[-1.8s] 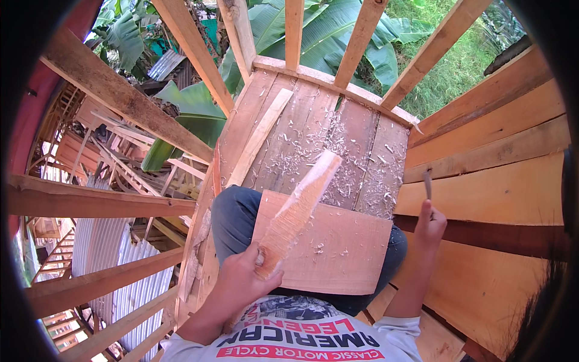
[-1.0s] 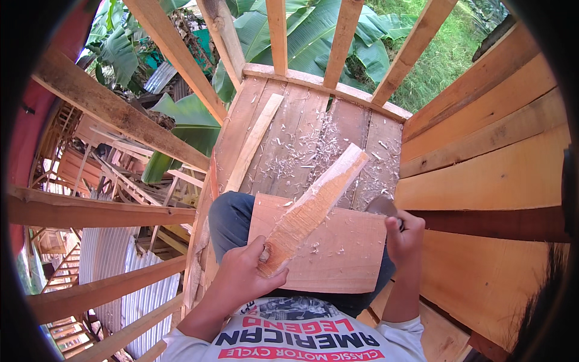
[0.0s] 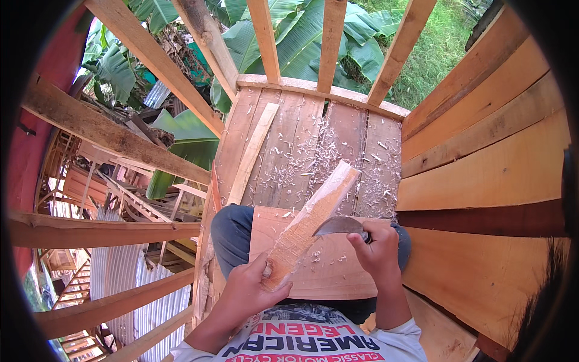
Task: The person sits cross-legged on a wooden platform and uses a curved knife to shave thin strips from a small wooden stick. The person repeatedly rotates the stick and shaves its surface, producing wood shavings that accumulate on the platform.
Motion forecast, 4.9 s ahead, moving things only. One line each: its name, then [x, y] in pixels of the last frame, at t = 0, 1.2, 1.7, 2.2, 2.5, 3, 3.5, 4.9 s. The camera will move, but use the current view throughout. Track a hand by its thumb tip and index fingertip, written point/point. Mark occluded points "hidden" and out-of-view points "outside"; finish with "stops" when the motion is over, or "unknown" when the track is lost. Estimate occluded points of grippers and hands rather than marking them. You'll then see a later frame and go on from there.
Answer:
carved wooden stick: [296, 238] [274, 255] [292, 229] [298, 241] [314, 265] [299, 249] [277, 231] [305, 252]
curved knife: [348, 226] [420, 167] [345, 225] [364, 200] [448, 157] [349, 225] [369, 224] [357, 241]
left hand: [288, 287]/[276, 258] [273, 300]/[257, 284] [289, 284]/[276, 262] [295, 296]/[284, 274] [295, 314]/[291, 294] [294, 298]/[295, 278] [279, 281]/[273, 261] [295, 303]/[294, 280]
right hand: [344, 234]/[363, 239] [411, 170]/[412, 193] [339, 235]/[361, 234] [358, 210]/[386, 214] [442, 168]/[435, 196] [351, 226]/[366, 229] [366, 231]/[375, 236] [352, 248]/[369, 244]

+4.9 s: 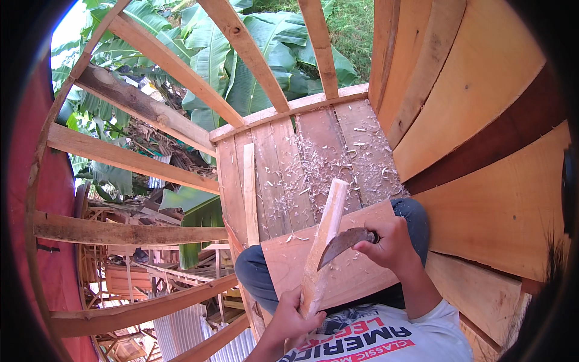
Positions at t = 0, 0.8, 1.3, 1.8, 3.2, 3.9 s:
carved wooden stick: [317, 264] [318, 256] [321, 264] [305, 267] [330, 255] [319, 267]
curved knife: [354, 237] [361, 241] [362, 216] [341, 210] [364, 222] [360, 213]
left hand: [324, 313]/[317, 292] [322, 302]/[306, 288] [327, 311]/[307, 300] [317, 314]/[299, 303] [331, 290]/[339, 286] [325, 299]/[324, 297]
right hand: [347, 246]/[370, 234] [355, 252]/[377, 243] [357, 226]/[379, 219] [340, 216]/[368, 212] [355, 238]/[354, 247] [356, 227]/[391, 215]

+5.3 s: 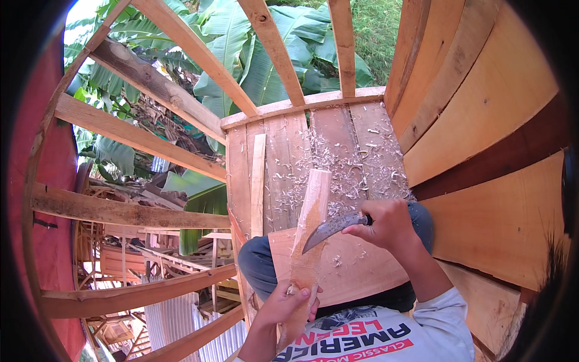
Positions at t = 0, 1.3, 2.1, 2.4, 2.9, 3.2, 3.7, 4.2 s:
carved wooden stick: [304, 257] [297, 263] [340, 298] [286, 263] [359, 310] [292, 269] [303, 275] [293, 279]
curved knife: [344, 223] [331, 233] [419, 107] [360, 199] [369, 158] [354, 227] [337, 232] [400, 156]
left hand: [308, 289]/[317, 288] [293, 293]/[308, 292] [307, 321]/[320, 317] [274, 298]/[293, 300] [313, 330]/[326, 324] [283, 300]/[298, 310] [293, 305]/[306, 316] [282, 310]/[301, 313]
right hand: [341, 233]/[370, 221] [329, 245]/[358, 231] [409, 123]/[416, 148] [356, 208]/[379, 209] [366, 174]/[387, 181] [353, 235]/[371, 226] [334, 245]/[364, 226] [399, 168]/[412, 184]

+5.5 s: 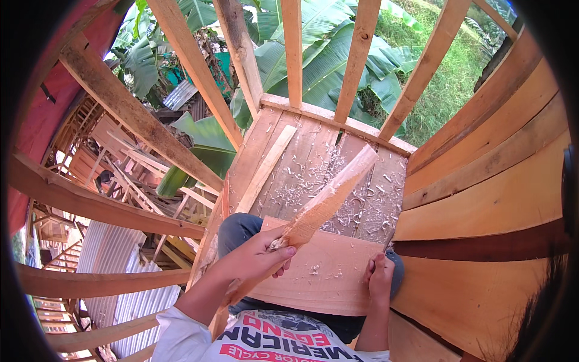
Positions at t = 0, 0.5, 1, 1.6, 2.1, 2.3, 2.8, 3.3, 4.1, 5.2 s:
carved wooden stick: [303, 226] [346, 228] [351, 233] [320, 237] [288, 269] [282, 273] [274, 278] [273, 280] stops
curved knife: [385, 248] [400, 251] [401, 251] [382, 260] [318, 275] [315, 276] [304, 283] [331, 256] [314, 275] [364, 221]
left hand: [295, 249]/[297, 249] [333, 255]/[318, 227] [331, 266]/[323, 229] [310, 275]/[292, 242] [277, 300]/[259, 281] [270, 304]/[253, 286] [257, 311]/[243, 292] [258, 312]/[243, 291] [255, 312]/[241, 290] [253, 310]/[241, 292]
right hand: [383, 253]/[373, 271] [395, 252]/[382, 268] [392, 253]/[382, 269] [378, 261]/[367, 279] [319, 279]/[332, 286] [316, 283]/[333, 288] [304, 289]/[325, 292] [329, 266]/[349, 270] [316, 276]/[338, 283] [356, 231]/[374, 242]

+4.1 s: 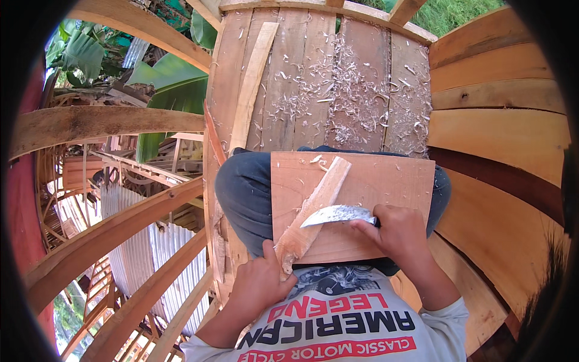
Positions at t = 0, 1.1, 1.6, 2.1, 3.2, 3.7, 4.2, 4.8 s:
carved wooden stick: [303, 228] [299, 231] [298, 233] [298, 228] [288, 227] [283, 125] [420, 40] [459, 162]
curved knife: [352, 214] [402, 130] [368, 160] [335, 225] [387, 164] [433, 173] [447, 178] [505, 160]
left hand: [291, 275]/[267, 252] [289, 276]/[267, 256] [289, 278]/[267, 256] [289, 277]/[267, 255] [279, 278]/[266, 245] [287, 188]/[240, 134] [422, 116]/[362, 46] [448, 207]/[436, 161]
right hand: [356, 218]/[382, 217] [396, 146]/[417, 157] [372, 175]/[397, 179] [337, 231]/[367, 224] [389, 174]/[400, 185] [420, 181]/[423, 194] [434, 179]/[433, 194] [492, 162]/[480, 151]

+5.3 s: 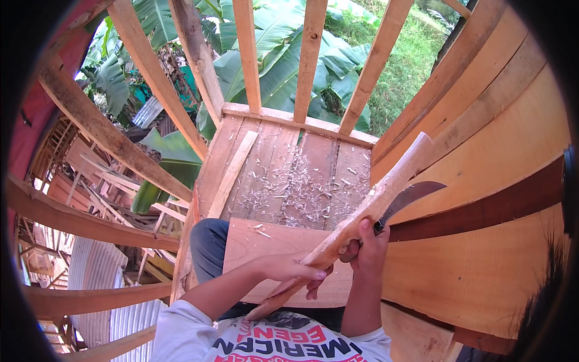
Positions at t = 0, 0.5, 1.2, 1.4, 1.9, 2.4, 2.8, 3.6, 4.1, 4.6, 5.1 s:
carved wooden stick: [342, 235] [307, 224] [282, 242] [253, 281] [246, 296] [246, 301] [253, 311] [252, 317] [253, 313] stops
curved knife: [391, 210] [350, 236] [348, 239] [322, 256] [280, 272] [285, 258] [293, 262] [282, 281] [353, 229] [311, 249] [283, 283]
left hand: [326, 278]/[322, 276] [297, 259]/[286, 260] [243, 262]/[245, 283] [222, 297]/[233, 320] [218, 316]/[230, 336] [217, 317]/[233, 339] stops
right hand: [362, 217]/[360, 215] [352, 238]/[339, 254] [345, 246]/[341, 263] [320, 263]/[329, 272] [282, 279]/[300, 283] [287, 259]/[309, 262] [296, 263]/[318, 268] [284, 284]/[306, 288] [342, 238]/[356, 250] [312, 256]/[332, 267] [282, 287]/[304, 293]

